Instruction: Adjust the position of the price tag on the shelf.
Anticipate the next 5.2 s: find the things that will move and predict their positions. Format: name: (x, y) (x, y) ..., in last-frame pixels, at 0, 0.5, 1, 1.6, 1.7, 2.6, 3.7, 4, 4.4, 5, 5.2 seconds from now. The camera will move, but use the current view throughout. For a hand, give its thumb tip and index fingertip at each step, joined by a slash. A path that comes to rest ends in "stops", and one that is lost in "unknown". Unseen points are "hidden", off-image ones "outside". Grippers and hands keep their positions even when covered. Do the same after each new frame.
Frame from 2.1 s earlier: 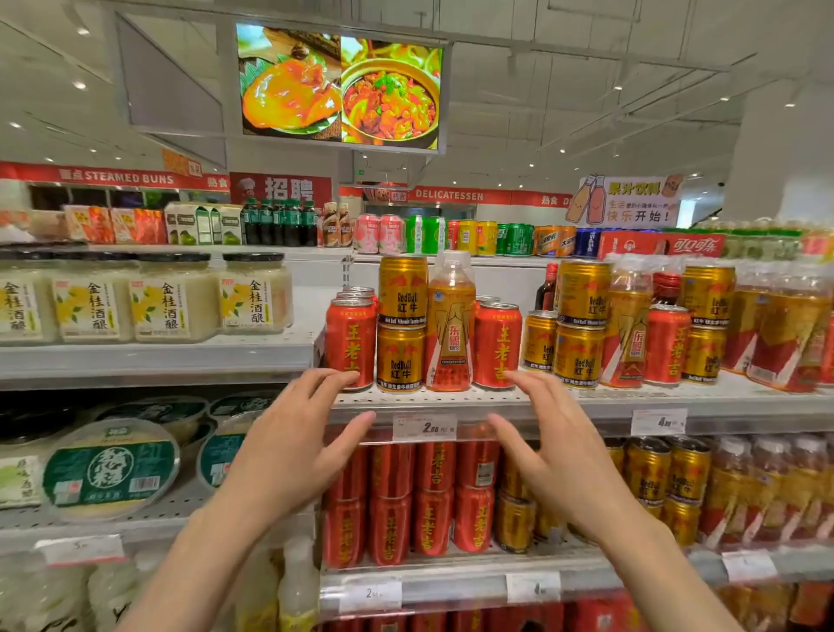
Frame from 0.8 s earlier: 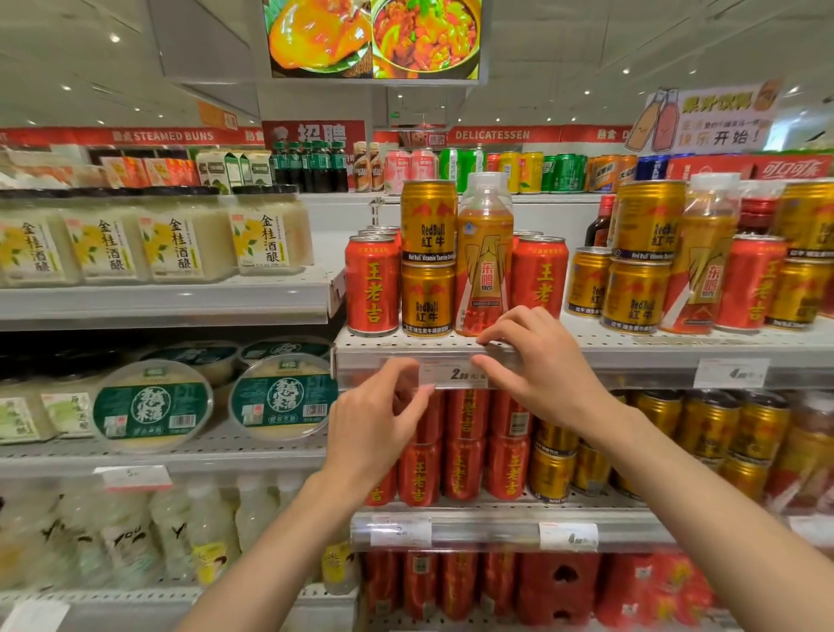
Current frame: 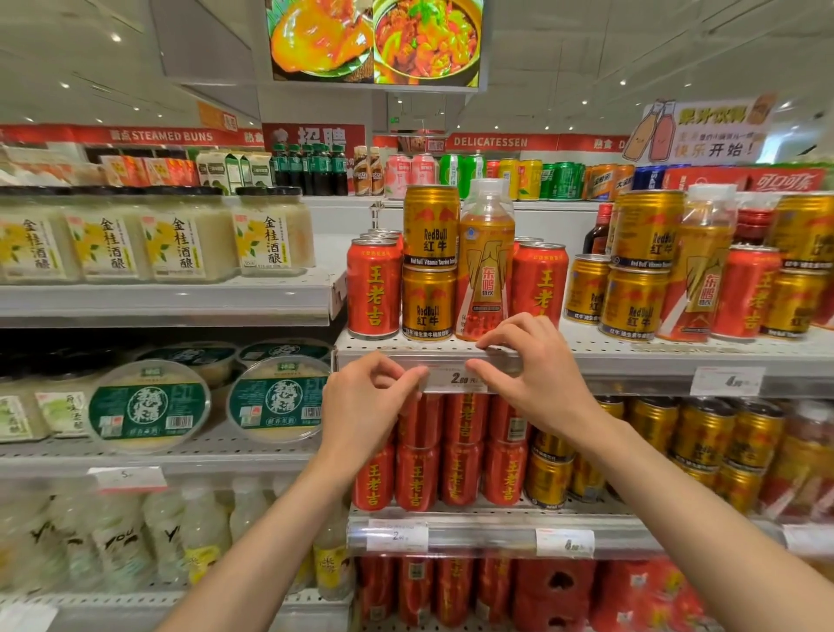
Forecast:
left hand: (429, 367)/(411, 382) (423, 369)/(408, 384) (414, 374)/(405, 386) (422, 368)/(409, 382) (427, 364)/(411, 381) (428, 364)/(413, 383) (429, 366)/(411, 384) (435, 365)/(415, 382) stops
right hand: (470, 360)/(479, 346) (409, 261)/(407, 253) (363, 252)/(365, 232) (397, 230)/(398, 211) (422, 212)/(423, 192) (448, 202)/(457, 162) (483, 257)/(504, 160) (486, 261)/(507, 161) (555, 276)/(581, 233) (521, 322)/(560, 265) (520, 322)/(561, 266)

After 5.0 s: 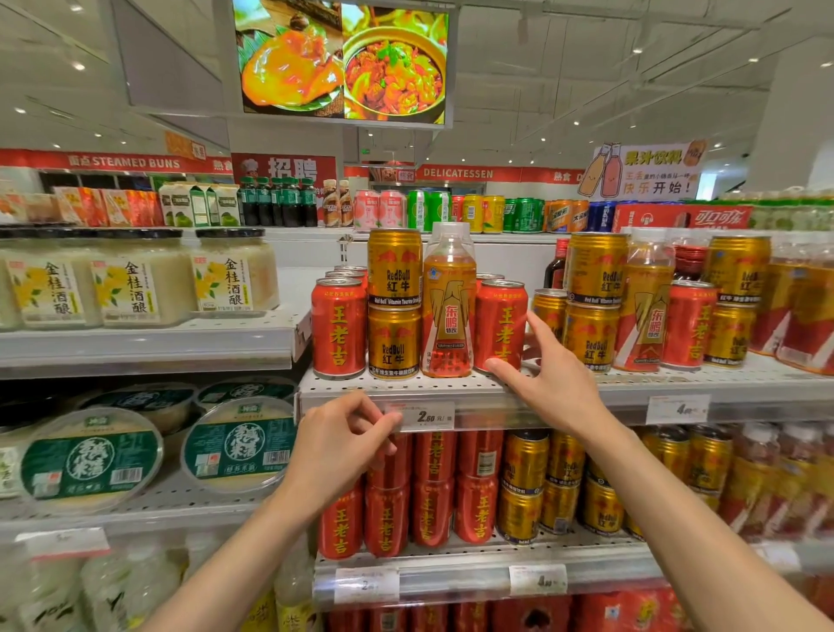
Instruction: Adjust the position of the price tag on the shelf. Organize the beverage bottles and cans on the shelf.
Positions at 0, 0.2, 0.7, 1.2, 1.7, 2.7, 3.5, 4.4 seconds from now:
left hand: (402, 411)/(386, 431) (400, 410)/(385, 431) (400, 406)/(380, 427) (429, 436)/(414, 428) (648, 514)/(638, 489) (661, 408)/(641, 394) (666, 399)/(643, 390) (664, 395)/(645, 390)
right hand: (484, 358)/(520, 302) (484, 359)/(520, 303) (483, 360)/(523, 311) (506, 382)/(532, 334) (748, 525)/(743, 492) (707, 395)/(710, 383) (715, 299)/(718, 278) (626, 256)/(621, 221)

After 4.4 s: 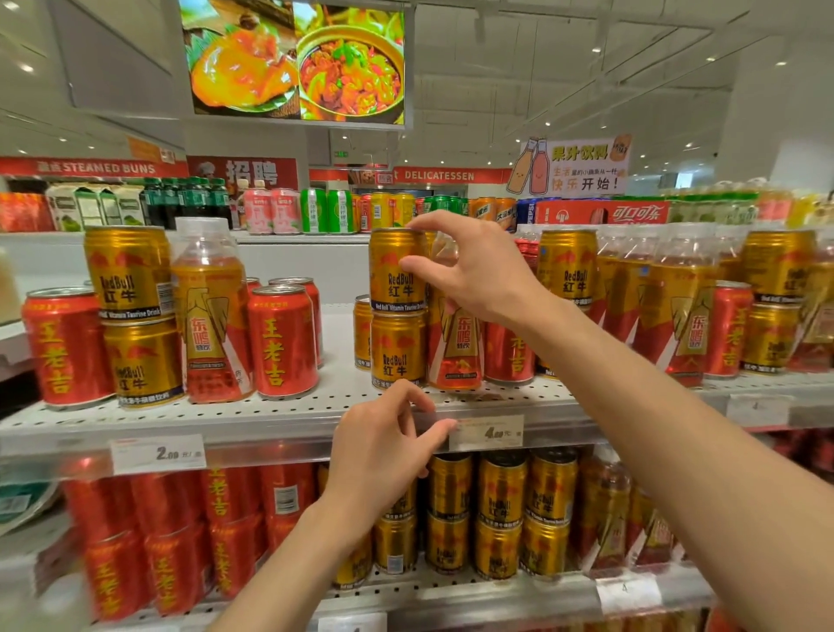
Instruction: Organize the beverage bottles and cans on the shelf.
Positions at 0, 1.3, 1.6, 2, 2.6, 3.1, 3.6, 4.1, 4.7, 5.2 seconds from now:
right hand: (401, 254)/(407, 213) (461, 313)/(480, 210) (461, 311)/(478, 224) (496, 283)/(498, 243) (517, 312)/(507, 281) (516, 310)/(508, 279) (572, 261)/(570, 237) (558, 302)/(594, 259) stops

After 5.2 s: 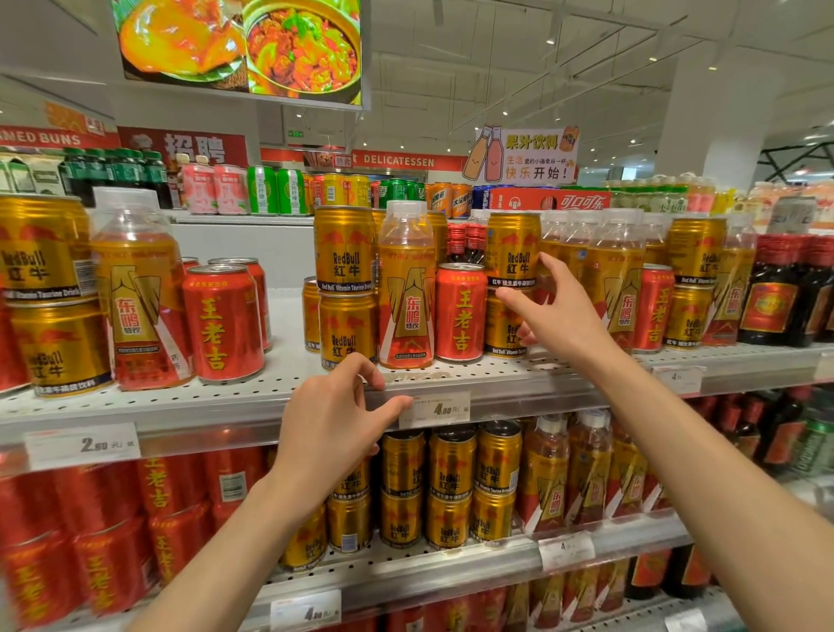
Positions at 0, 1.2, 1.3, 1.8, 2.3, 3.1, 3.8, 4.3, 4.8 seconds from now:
left hand: (411, 392)/(377, 390) (566, 469)/(550, 439) (605, 450)/(590, 420) (667, 389)/(649, 381) (678, 359)/(645, 388) (665, 363)/(650, 395) (664, 362)/(645, 394) (665, 362)/(645, 393) (668, 363)/(651, 397)
right hand: (501, 286)/(540, 244) (698, 471)/(692, 439) (732, 447)/(723, 418) (724, 378)/(715, 352) (701, 364)/(710, 362) (706, 328)/(699, 329) (637, 272)/(627, 216) (646, 269)/(634, 216) (669, 282)/(651, 260)

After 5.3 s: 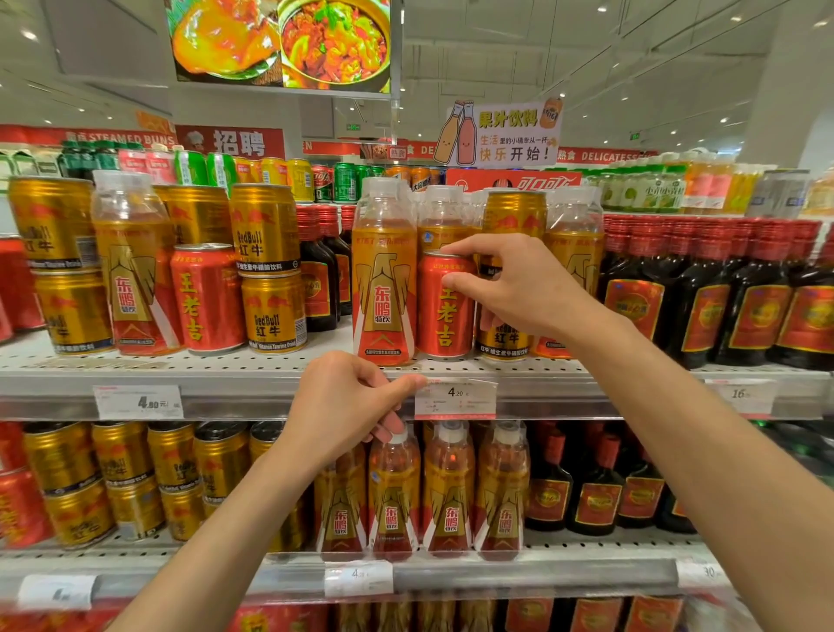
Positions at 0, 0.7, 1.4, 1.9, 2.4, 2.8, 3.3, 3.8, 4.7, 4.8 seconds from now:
left hand: (426, 371)/(401, 413) (439, 371)/(417, 410) (438, 371)/(418, 409) (439, 369)/(423, 408) (452, 370)/(431, 410) (454, 369)/(432, 409) (452, 369)/(429, 411) (450, 370)/(430, 409) (361, 457)/(344, 415) (378, 447)/(360, 402)
right hand: (446, 271)/(442, 244) (456, 269)/(449, 237) (514, 216)/(520, 182) (510, 217)/(516, 181) (582, 223)/(606, 169) (569, 262)/(602, 185) (567, 265)/(604, 190) (574, 282)/(608, 222) (543, 476)/(547, 425) (556, 460)/(555, 409)

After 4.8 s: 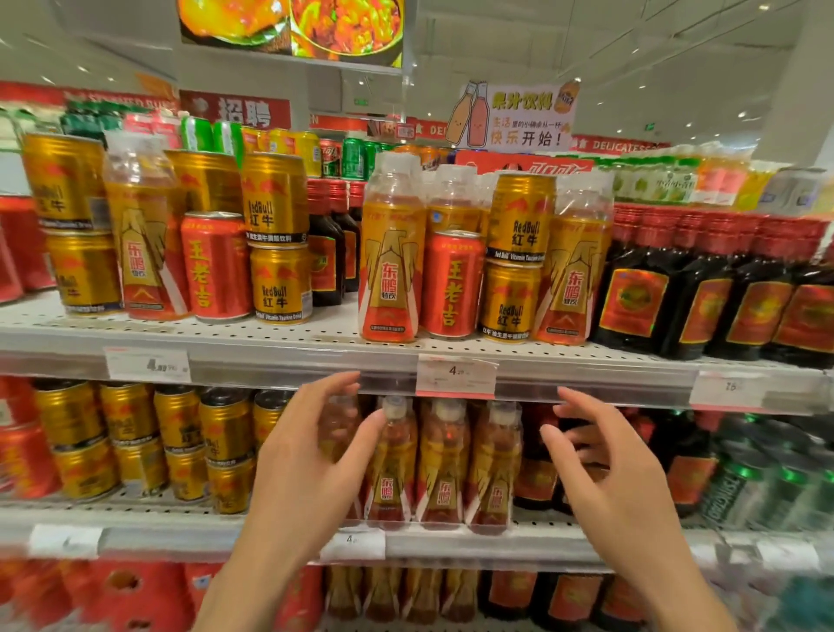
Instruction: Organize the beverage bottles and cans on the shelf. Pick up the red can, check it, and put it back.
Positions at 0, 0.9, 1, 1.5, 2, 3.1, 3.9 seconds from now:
red Wanglaoji herbal tea can: (452, 284) (452, 284) (453, 283) (464, 285) (462, 295) (358, 335) (39, 331)
left hand: (381, 416)/(364, 373) (408, 330)/(401, 303) (408, 332)/(401, 303) (417, 332)/(405, 298) (468, 351)/(432, 281) (322, 379)/(315, 300) outside
right hand: (550, 437)/(553, 390) (456, 261)/(457, 222) (453, 260)/(462, 232) (460, 256)/(492, 256) (494, 245)/(516, 266) (396, 291)/(389, 275) outside/(52, 276)

